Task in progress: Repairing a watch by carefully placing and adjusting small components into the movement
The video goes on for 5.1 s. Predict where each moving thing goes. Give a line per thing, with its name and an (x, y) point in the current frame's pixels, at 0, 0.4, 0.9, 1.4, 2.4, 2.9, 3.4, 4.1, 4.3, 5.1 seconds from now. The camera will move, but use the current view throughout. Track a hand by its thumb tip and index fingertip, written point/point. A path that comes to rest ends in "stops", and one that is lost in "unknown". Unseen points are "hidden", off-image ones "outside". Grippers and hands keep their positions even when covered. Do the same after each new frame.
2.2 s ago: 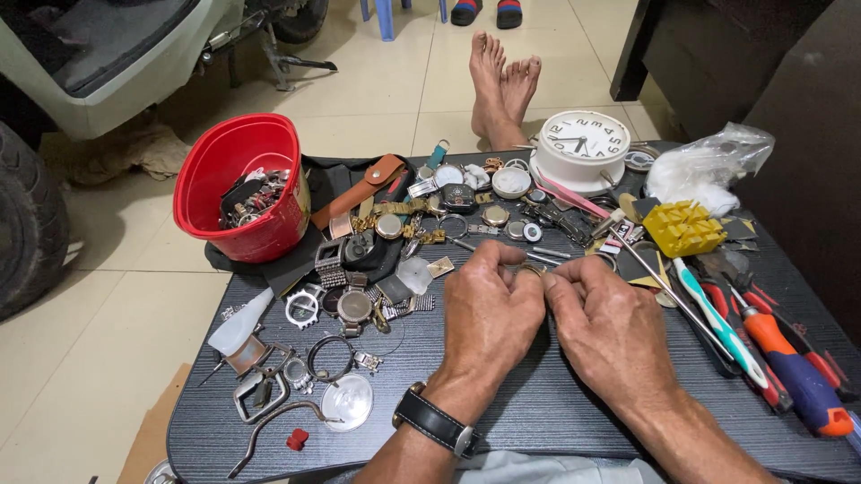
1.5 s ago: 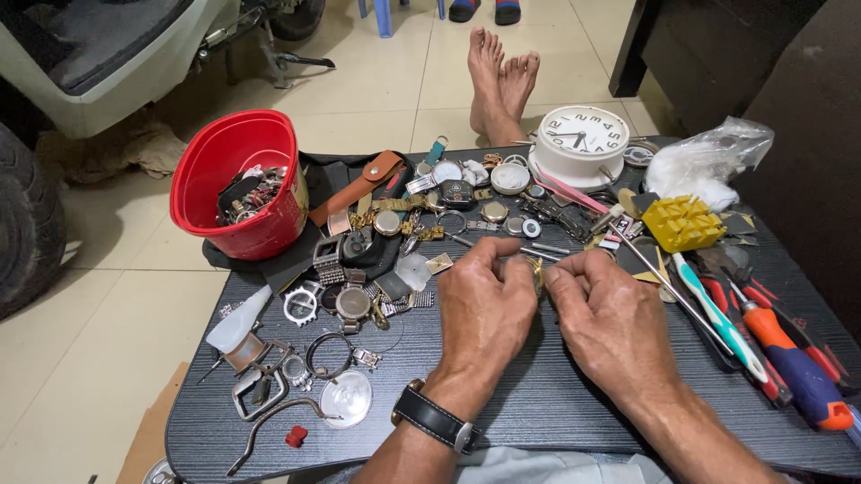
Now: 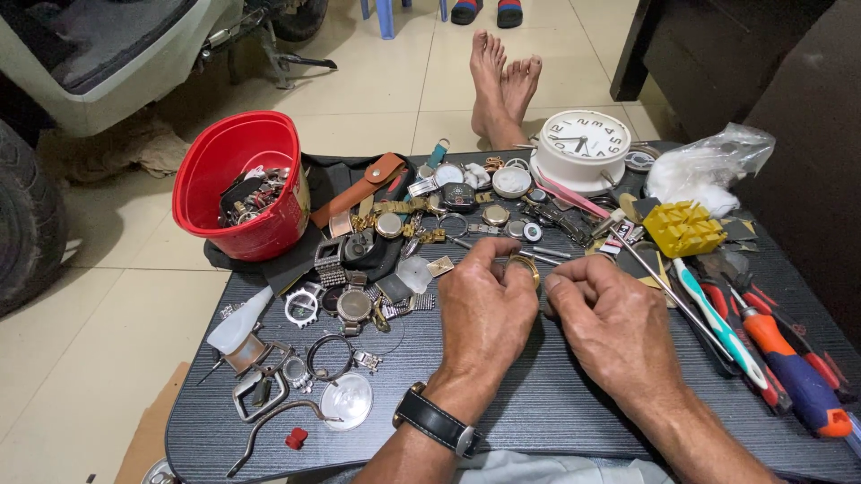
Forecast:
gold watch case: (525, 270) (526, 271) (527, 272) (527, 270) (528, 273) (542, 278) (529, 276) stops
left hand: (516, 271)/(519, 251) (519, 274)/(520, 260) (525, 281)/(525, 271) (521, 272)/(518, 264) (524, 279)/(526, 274) (532, 282)/(537, 279) (518, 273)/(515, 270) stops

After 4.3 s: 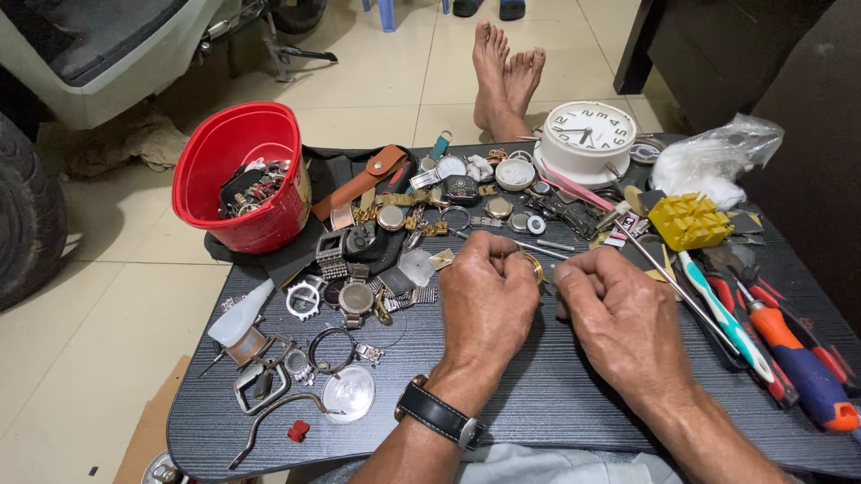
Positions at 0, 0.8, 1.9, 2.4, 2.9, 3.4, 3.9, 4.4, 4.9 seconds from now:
left hand: (516, 261)/(520, 258) (520, 263)/(523, 261) (511, 255)/(514, 254) (516, 260)/(518, 257) (532, 271)/(535, 268) (526, 268)/(533, 265) (520, 262)/(522, 258) (520, 264)/(523, 263) (528, 271)/(533, 273)

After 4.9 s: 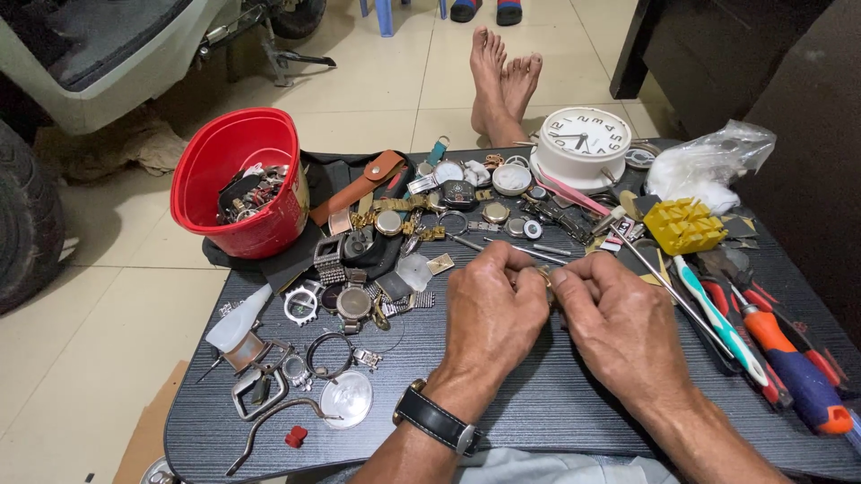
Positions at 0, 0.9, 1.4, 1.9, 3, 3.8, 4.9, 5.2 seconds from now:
gold watch case: (541, 276) (542, 275) (542, 275) (547, 286) (530, 267) (494, 275) (391, 250) (383, 250)
left hand: (526, 276)/(530, 278) (527, 274)/(530, 277) (527, 269)/(529, 270) (532, 274)/(533, 279) (521, 260)/(520, 247) (481, 264)/(486, 254) (374, 239)/(376, 228) (369, 241)/(368, 235)
right hand: (560, 281)/(563, 290) (560, 283)/(562, 287) (562, 284)/(564, 287) (564, 281)/(563, 289) (600, 339)/(631, 297) (582, 344)/(624, 293) (601, 316)/(605, 283) (607, 297)/(611, 277)

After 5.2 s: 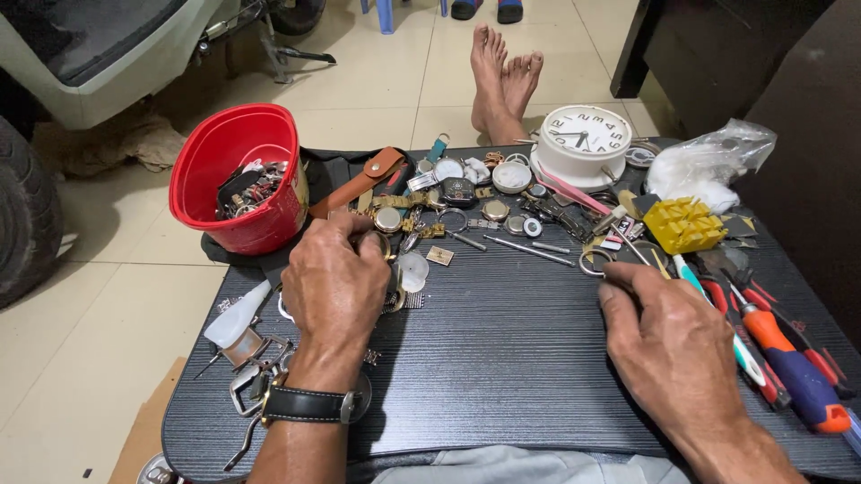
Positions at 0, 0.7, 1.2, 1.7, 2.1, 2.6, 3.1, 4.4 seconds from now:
gold watch case: (383, 247) (384, 265) (384, 280) stops
round watch movement with cream dial: (600, 297) (580, 299) (539, 278) (533, 273) (546, 274) stops
small thin metal tool: hidden (611, 283) (610, 283) (592, 297) (571, 264) (598, 302) (593, 302) (588, 304)
left hand: (370, 238)/(368, 233) (413, 241)/(420, 237) (527, 270)/(529, 280) (528, 277)/(535, 267) (538, 278)/(546, 260) (528, 278)/(531, 263) (526, 276)/(530, 276) (529, 287)/(537, 271)
right hand: (609, 295)/(612, 275) (596, 296)/(598, 278) (579, 279)/(572, 274) (560, 290)/(558, 288) (574, 285)/(573, 265) (564, 290)/(559, 292) (565, 291)/(560, 293) (555, 294)/(555, 294)

